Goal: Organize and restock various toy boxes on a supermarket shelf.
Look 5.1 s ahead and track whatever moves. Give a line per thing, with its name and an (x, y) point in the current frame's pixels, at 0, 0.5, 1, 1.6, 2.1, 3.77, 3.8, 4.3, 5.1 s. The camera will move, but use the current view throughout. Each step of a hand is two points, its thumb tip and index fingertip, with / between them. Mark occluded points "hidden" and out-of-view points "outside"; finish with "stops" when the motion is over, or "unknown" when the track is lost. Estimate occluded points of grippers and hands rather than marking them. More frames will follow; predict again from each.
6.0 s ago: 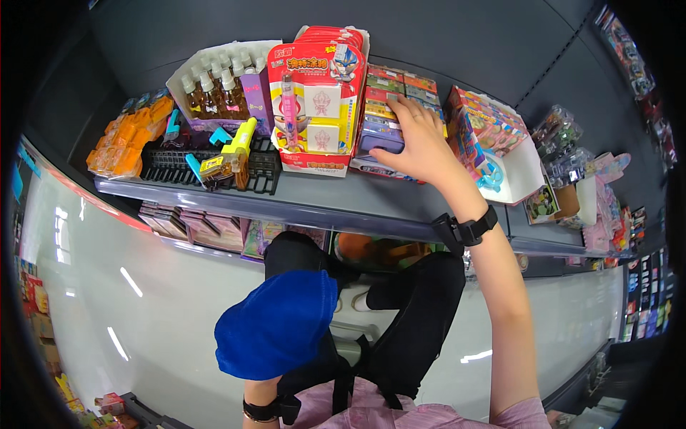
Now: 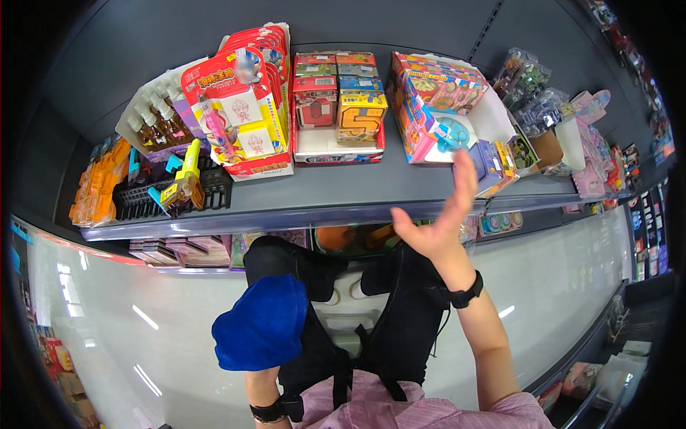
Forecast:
yellow number 5 toy box: (361, 118) (358, 117) (367, 118) (447, 174) (434, 174) (439, 166) stops
blue toy box: (360, 84) (356, 86) (363, 91) (435, 135) hidden hidden hidden (469, 165) (469, 165)
right hand: (394, 202)/(460, 155) (360, 127)/(375, 73) (370, 131)/(386, 79) (447, 183)/(472, 130) (436, 176)/(462, 140) (438, 158)/(468, 134) (438, 159)/(469, 134) (322, 113)/(342, 58) (322, 129)/(325, 79)

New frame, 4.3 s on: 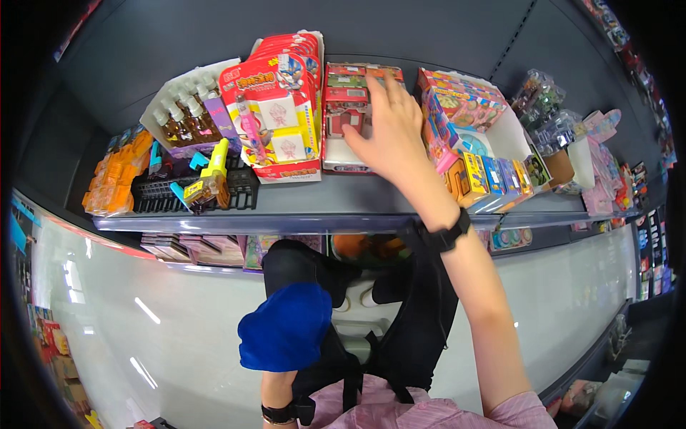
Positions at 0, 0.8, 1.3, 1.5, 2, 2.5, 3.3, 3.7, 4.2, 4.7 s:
red and green toy box pair: (345, 106) (345, 119) (347, 120) (348, 121) (351, 119) (532, 112) (543, 202) (536, 184) stops
left hand: (294, 323)/(290, 299) (268, 322)/(282, 300) (261, 325)/(278, 302) (261, 324)/(279, 303) unknown
right hand: (353, 124)/(375, 73) (349, 139)/(355, 90) (352, 135)/(356, 91) (350, 136)/(358, 92) (356, 138)/(353, 91) (525, 129)/(572, 96) (546, 194)/(558, 185) (526, 179)/(549, 169) (543, 178)/(555, 170) (520, 199)/(557, 191)

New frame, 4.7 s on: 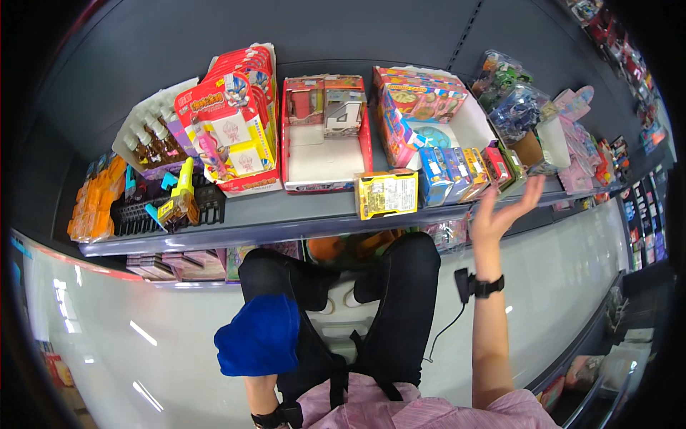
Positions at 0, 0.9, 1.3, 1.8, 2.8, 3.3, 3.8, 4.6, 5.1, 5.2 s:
blue cloth: hidden (232, 340) hidden hidden hidden hidden (212, 348) (219, 342) stops
yellow number 5 toy box: (387, 194) (412, 175) (420, 175) (423, 175) stops
grey and orange toy box pair: (343, 108) (343, 108) (343, 108) (343, 108) (342, 110) (347, 110) (340, 116) (503, 149) (494, 155) (493, 155)
right hand: (486, 187)/(526, 175) (409, 187)/(402, 159) (419, 184)/(421, 154) (431, 178)/(438, 157) (342, 129)/(347, 81) (355, 125)/(359, 86) (348, 125)/(350, 93) (483, 164)/(530, 158) (472, 165)/(534, 161) (473, 165)/(533, 162)

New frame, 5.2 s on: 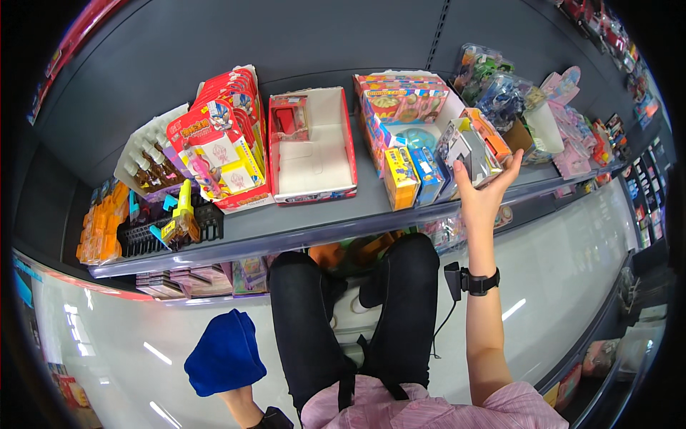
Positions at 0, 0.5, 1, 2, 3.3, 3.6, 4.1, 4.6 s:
yellow number 5 toy box: (401, 178) (401, 178) (401, 178) (401, 178) (379, 183) (408, 174) (410, 176) (404, 185)
blue toy box: (427, 174) (427, 174) (427, 174) (427, 174) (427, 174) (434, 161) (437, 162) (436, 192)
grey and orange toy box pair: (475, 148) (469, 149) (465, 144) (521, 177) stops
right hand: (454, 161)/(518, 150) (447, 166)/(515, 147) (445, 159)/(502, 136) (505, 181)/(538, 183) (350, 225)/(347, 202) (401, 201)/(403, 170) (408, 205)/(406, 170) (325, 226)/(313, 181)

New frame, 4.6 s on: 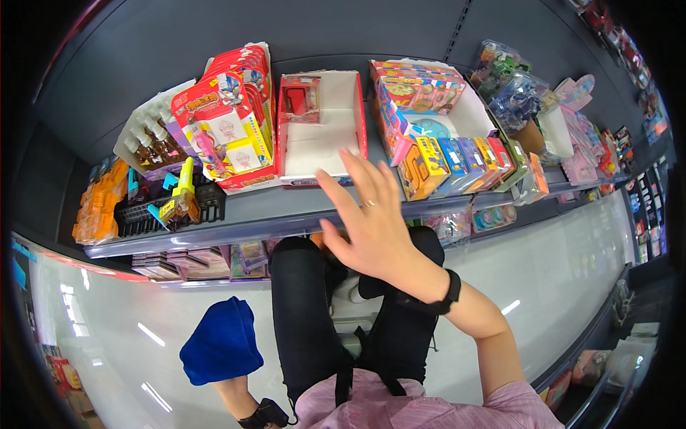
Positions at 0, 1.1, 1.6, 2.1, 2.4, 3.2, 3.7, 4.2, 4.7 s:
blue cloth: (221, 343) (216, 346) (220, 342) (246, 333) (272, 319) hidden hidden hidden hidden
red and yellow toy box pair: (300, 100) (431, 133) (449, 152) stops
red and white display carton: (322, 131) (322, 131) (322, 131) (322, 131) (322, 131) (328, 127) (324, 130) (563, 227) (480, 318)
left hand: (198, 343)/(215, 317) (193, 345)/(208, 318) (198, 344)/(211, 319) (224, 344)/(230, 314) (265, 332)/(279, 298) unknown
right hand: (335, 211)/(326, 163) (467, 114)/(473, 111) (487, 141)/(494, 138) (327, 317)/(326, 267) (290, 341)/(276, 299) (374, 142)/(377, 154) (402, 167)/(395, 162) (554, 282)/(550, 266) (482, 324)/(484, 328)

